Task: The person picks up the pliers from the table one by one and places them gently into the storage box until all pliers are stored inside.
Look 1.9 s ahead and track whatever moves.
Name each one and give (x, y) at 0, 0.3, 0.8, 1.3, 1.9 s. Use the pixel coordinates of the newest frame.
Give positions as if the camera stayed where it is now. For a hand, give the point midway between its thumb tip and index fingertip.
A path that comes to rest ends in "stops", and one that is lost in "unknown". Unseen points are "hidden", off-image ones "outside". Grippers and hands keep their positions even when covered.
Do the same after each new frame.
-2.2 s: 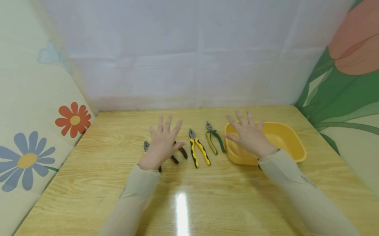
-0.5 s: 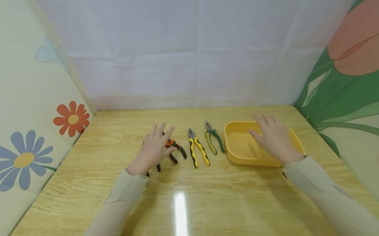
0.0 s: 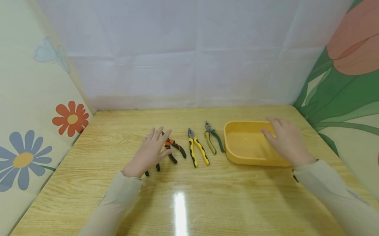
left hand: (175, 141) (172, 142) (169, 145) (166, 148) (159, 151)
right hand: (269, 124) (275, 125) (286, 127) (291, 128) (301, 132)

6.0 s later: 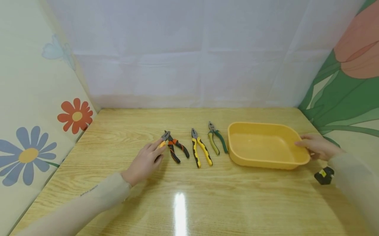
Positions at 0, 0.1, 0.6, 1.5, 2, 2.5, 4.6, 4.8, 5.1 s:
black and light-orange combination pliers: (162, 144) (164, 143) (169, 141) (181, 138) (187, 138) (193, 139) (222, 142) (226, 143) (232, 143)
left hand: (167, 153) (168, 152) (172, 150) (185, 147) (191, 146) (197, 147) (227, 151) (231, 151) (236, 153)

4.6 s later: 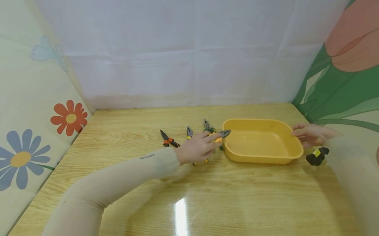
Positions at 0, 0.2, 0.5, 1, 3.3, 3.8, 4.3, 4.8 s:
black and light-orange combination pliers: (217, 139) (221, 140) (227, 140) (235, 139) (258, 138) (257, 138) (255, 139) (250, 142)
left hand: (222, 147) (226, 148) (232, 149) (240, 148) (264, 144) (260, 147) (259, 148) (255, 145)

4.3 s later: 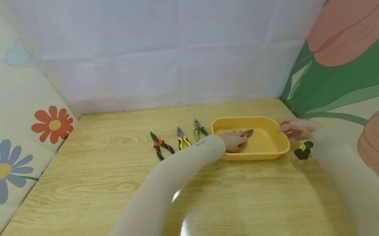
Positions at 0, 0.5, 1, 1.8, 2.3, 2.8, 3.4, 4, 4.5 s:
left hand: (249, 145) (245, 142) (234, 142) (221, 147) (213, 145) (204, 148) (190, 151) (183, 151) (180, 153)

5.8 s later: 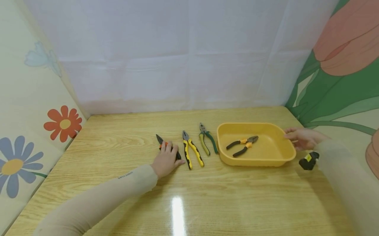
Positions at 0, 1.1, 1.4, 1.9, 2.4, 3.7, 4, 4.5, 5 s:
black and red needle-nose pliers: (166, 146) (167, 146) (165, 145) (164, 144) (166, 139) (189, 137) (194, 137) (201, 134) (211, 133)
left hand: (183, 155) (178, 152) (176, 153) (174, 152) (174, 144) (197, 145) (203, 144) (209, 142) (220, 141)

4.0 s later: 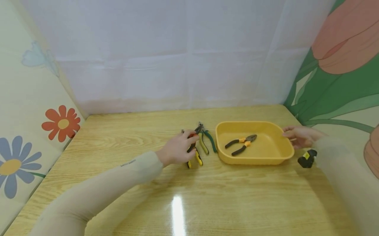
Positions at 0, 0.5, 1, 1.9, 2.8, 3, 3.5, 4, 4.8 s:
black and red needle-nose pliers: (192, 136) (200, 134) (209, 132) (227, 135) (243, 136) (249, 136) (253, 143) (259, 145) (257, 147)
left hand: (201, 143) (208, 141) (218, 140) (236, 144) (251, 145) (253, 145) (260, 150) (268, 153) (260, 145)

